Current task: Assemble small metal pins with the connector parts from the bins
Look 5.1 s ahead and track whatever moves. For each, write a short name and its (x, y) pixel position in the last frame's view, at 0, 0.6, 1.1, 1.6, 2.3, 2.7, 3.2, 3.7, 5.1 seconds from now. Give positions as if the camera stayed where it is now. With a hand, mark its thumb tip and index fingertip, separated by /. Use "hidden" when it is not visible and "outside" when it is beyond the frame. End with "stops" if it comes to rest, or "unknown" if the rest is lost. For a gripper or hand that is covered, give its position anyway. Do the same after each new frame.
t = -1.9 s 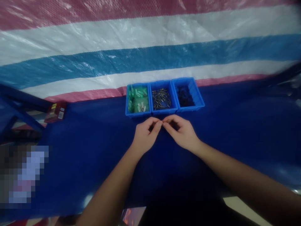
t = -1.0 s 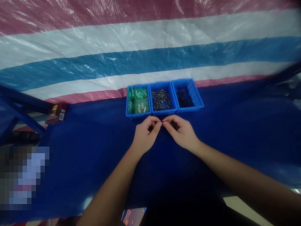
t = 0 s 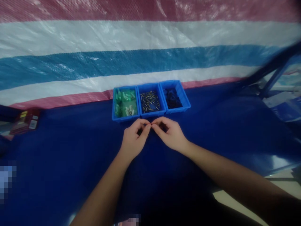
right hand: (153, 126)/(152, 125) (153, 127)/(152, 125) (153, 128)/(152, 126) (154, 126)/(152, 126) (153, 126)/(153, 130) (160, 116)/(159, 126) (170, 107)/(164, 113) (155, 131)/(149, 129) (154, 127)/(151, 125)

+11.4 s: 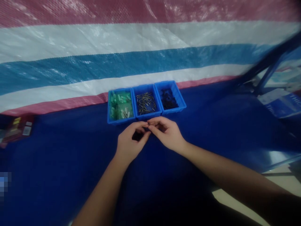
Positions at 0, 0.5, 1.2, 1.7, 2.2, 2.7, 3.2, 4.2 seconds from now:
left hand: (148, 132)/(147, 124) (148, 131)/(147, 125) (142, 128)/(143, 122) (142, 127)/(143, 122) (142, 128)/(144, 123) (137, 126)/(139, 122) (138, 126)/(141, 122) (139, 126)/(142, 123)
right hand: (150, 127)/(148, 122) (148, 130)/(147, 125) (147, 128)/(148, 127) (154, 119)/(155, 118) (165, 110)/(166, 110) (149, 138)/(141, 134) (151, 134)/(144, 135) (151, 132)/(145, 131)

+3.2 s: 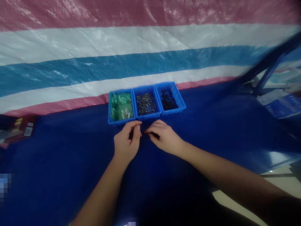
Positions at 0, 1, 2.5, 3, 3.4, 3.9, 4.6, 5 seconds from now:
left hand: (138, 127)/(141, 123) (139, 126)/(142, 124) (140, 127)/(143, 123) (141, 128)/(143, 124) (142, 128)/(143, 125) (145, 132)/(145, 127) (146, 132)/(148, 128) (143, 128)/(145, 130)
right hand: (150, 134)/(144, 136) (151, 133)/(145, 132) (151, 131)/(149, 133) (152, 129)/(148, 128) (151, 130)/(148, 128) (149, 132)/(147, 129) (150, 131)/(147, 122) (150, 130)/(147, 128)

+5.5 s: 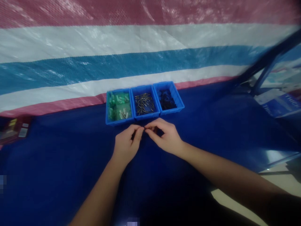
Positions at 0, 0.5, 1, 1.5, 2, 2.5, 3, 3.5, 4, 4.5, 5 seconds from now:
left hand: (141, 129)/(143, 132) (142, 130)/(143, 127) (143, 131)/(142, 123) (143, 130)/(143, 127) (143, 131)/(143, 125) (143, 131)/(143, 127) stops

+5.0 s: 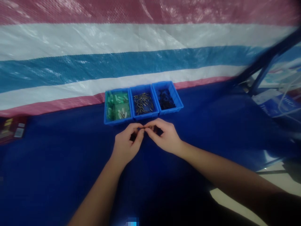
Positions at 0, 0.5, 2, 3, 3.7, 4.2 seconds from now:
left hand: (142, 131)/(143, 127) (142, 131)/(142, 127) (142, 131)/(142, 127) (142, 131)/(143, 127) (142, 129)/(143, 133) (142, 129)/(142, 130)

